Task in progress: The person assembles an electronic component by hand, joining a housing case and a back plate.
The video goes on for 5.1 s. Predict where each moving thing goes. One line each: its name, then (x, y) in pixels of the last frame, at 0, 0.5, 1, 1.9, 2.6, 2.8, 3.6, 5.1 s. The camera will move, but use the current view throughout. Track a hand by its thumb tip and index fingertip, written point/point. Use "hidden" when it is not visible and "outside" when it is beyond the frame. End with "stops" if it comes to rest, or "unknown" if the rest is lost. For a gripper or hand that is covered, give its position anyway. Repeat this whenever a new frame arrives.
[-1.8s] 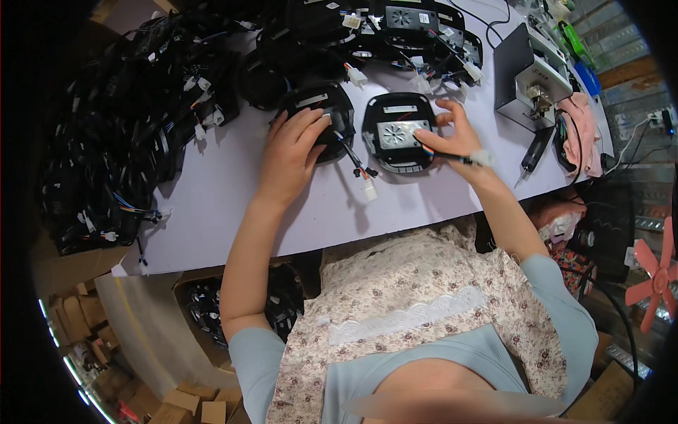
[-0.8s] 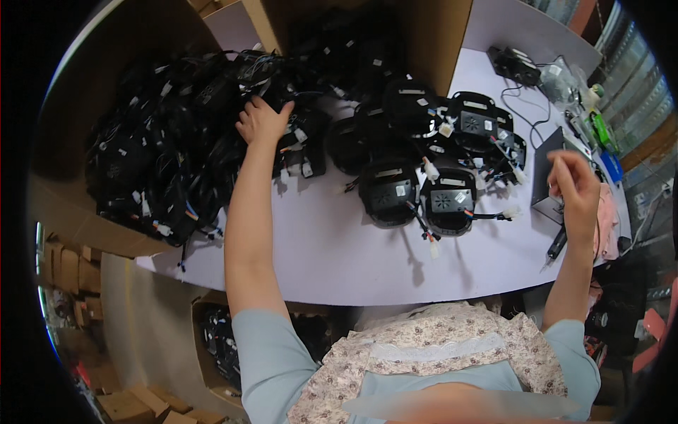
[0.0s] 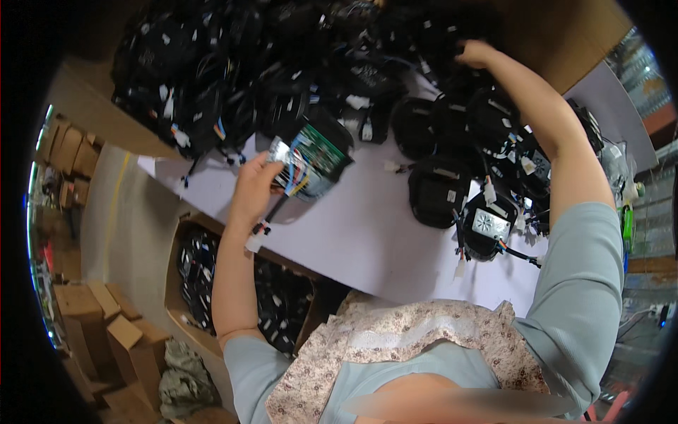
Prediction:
black housing case with circuit board and cable: (312, 159) (367, 225) (369, 231) (385, 240) (382, 241) (382, 243) (380, 246) (385, 253)
black vented back plate: hidden hidden (469, 210) (388, 241) (380, 237) (377, 239) (371, 244) (379, 259)
left hand: (278, 161)/(288, 163) (320, 252)/(352, 239) (358, 280)/(368, 275) (368, 265)/(365, 261) (370, 264)/(366, 261) (371, 273)/(370, 270) (371, 270)/(365, 263) (372, 274)/(363, 224)
right hand: (454, 62)/(454, 43) (463, 55)/(447, 33) (496, 210)/(462, 167) (394, 255)/(395, 228) (380, 266)/(388, 240) (380, 267)/(386, 242) (384, 271)/(378, 251) (399, 280)/(384, 263)

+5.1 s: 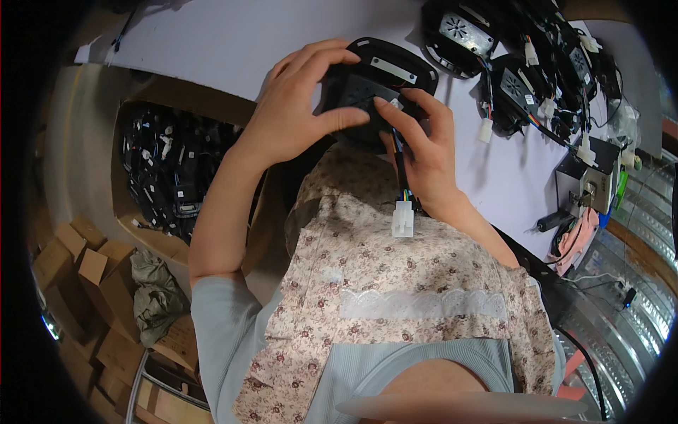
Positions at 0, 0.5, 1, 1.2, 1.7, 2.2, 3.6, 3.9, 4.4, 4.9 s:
black housing case with circuit board and cable: (379, 93) (376, 97) (380, 101) (377, 105) (377, 106) (377, 106) (405, 63) outside outside outside
black vented back plate: (370, 102) (368, 102) (368, 106) (367, 113) (367, 114) (368, 113) (385, 69) outside outside outside
left hand: (355, 123)/(352, 50) (351, 111)/(339, 44) (349, 111)/(357, 52) (345, 116)/(383, 82) (354, 125)/(372, 89) (355, 121)/(361, 89) (343, 80)/(335, 21) outside outside outside
right hand: (393, 137)/(378, 105) (390, 134)/(389, 96) (387, 141)/(391, 94) (389, 145)/(388, 98) (395, 150)/(389, 105) (394, 149)/(391, 104) (444, 176)/(459, 165) (556, 161)/(569, 152) (568, 157)/(577, 148) (572, 333)/(566, 408)

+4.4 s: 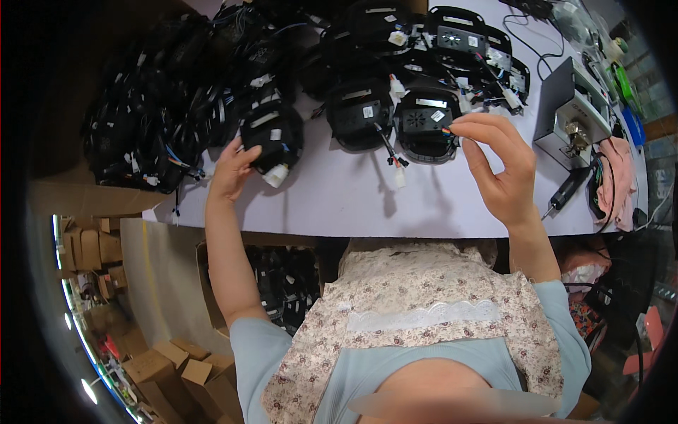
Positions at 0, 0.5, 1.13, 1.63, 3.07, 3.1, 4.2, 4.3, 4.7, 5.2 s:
black housing case with circuit board and cable: (271, 136) (298, 132) (304, 137) stops
black vented back plate: (268, 137) (295, 134) stops
black housing case with circuit board and cable: hidden hidden (256, 59) (226, 94) (288, 192) (289, 190) (281, 188) (281, 188) (281, 188) (294, 195)
black vented back plate: hidden hidden hidden hidden (342, 200) (344, 201) (327, 210) (319, 218) (337, 221) (305, 200)
left hand: (257, 146)/(254, 130) (284, 138)/(268, 123) (272, 67)/(265, 49) (206, 116)/(199, 112) (257, 207)/(258, 193) (262, 205)/(263, 191) (323, 223)/(325, 205) (315, 220)/(323, 204) (353, 239)/(335, 221) (295, 223)/(291, 211)
right hand: (467, 141)/(459, 130) (336, 302)/(287, 342) outside outside (369, 196)/(341, 185) (371, 195)/(342, 184) (351, 232)/(332, 205) (344, 240)/(324, 205) (344, 244)/(330, 200) (318, 214)/(306, 180)

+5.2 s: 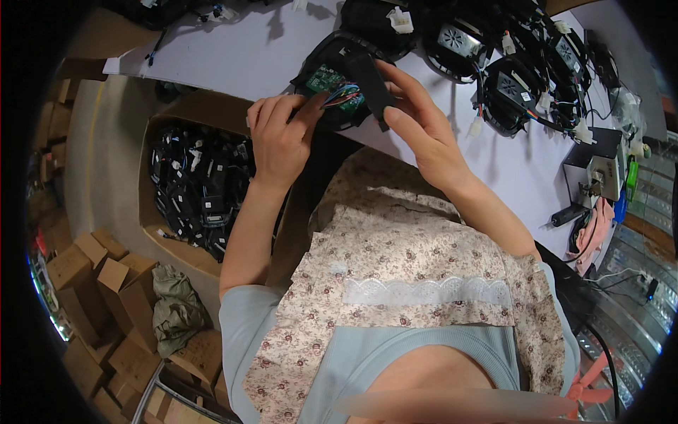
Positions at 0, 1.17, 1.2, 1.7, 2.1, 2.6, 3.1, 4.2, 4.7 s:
black housing case with circuit board and cable: (339, 79) (344, 91) (344, 91) (341, 95) (337, 99) (353, 104) (364, 103) outside (428, 5)
black vented back plate: (370, 89) (333, 87) (334, 86) (330, 95) (329, 99) (346, 107) (360, 110) outside (429, 9)
left hand: (317, 113)/(322, 96) (334, 129)/(326, 121) (335, 130)/(327, 122) (333, 135)/(328, 124) (321, 132)/(297, 71) (340, 141)/(330, 69) (344, 144)/(340, 73) outside (399, 11)/outside
right hand: (386, 113)/(380, 69) (347, 127)/(344, 93) (348, 128)/(344, 94) (350, 130)/(338, 98) (359, 130)/(340, 95) (390, 138)/(364, 104) (395, 142)/(374, 109) (487, 143)/(509, 127) (517, 155)/(531, 139)

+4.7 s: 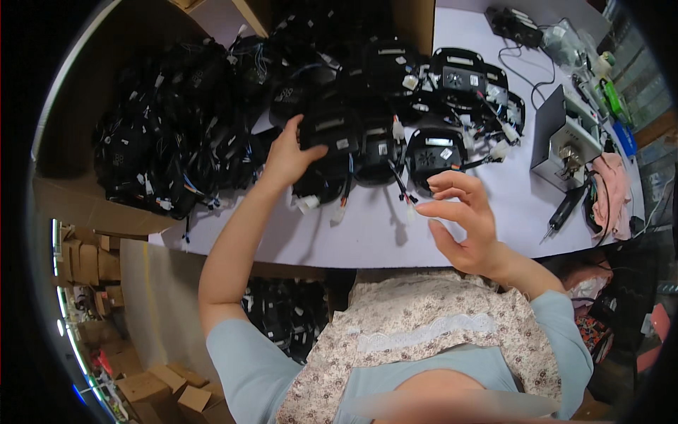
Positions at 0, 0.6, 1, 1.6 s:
black housing case with circuit board and cable: (297, 100) (297, 100) (293, 86) (241, 93)
left hand: (323, 150)/(302, 119) (301, 118)/(299, 80) (290, 120)/(314, 90) (216, 111)/(213, 98)
right hand: (434, 222)/(422, 211) (366, 27)/(360, 26) (345, 33)/(316, 19) (343, 13)/(314, 11)

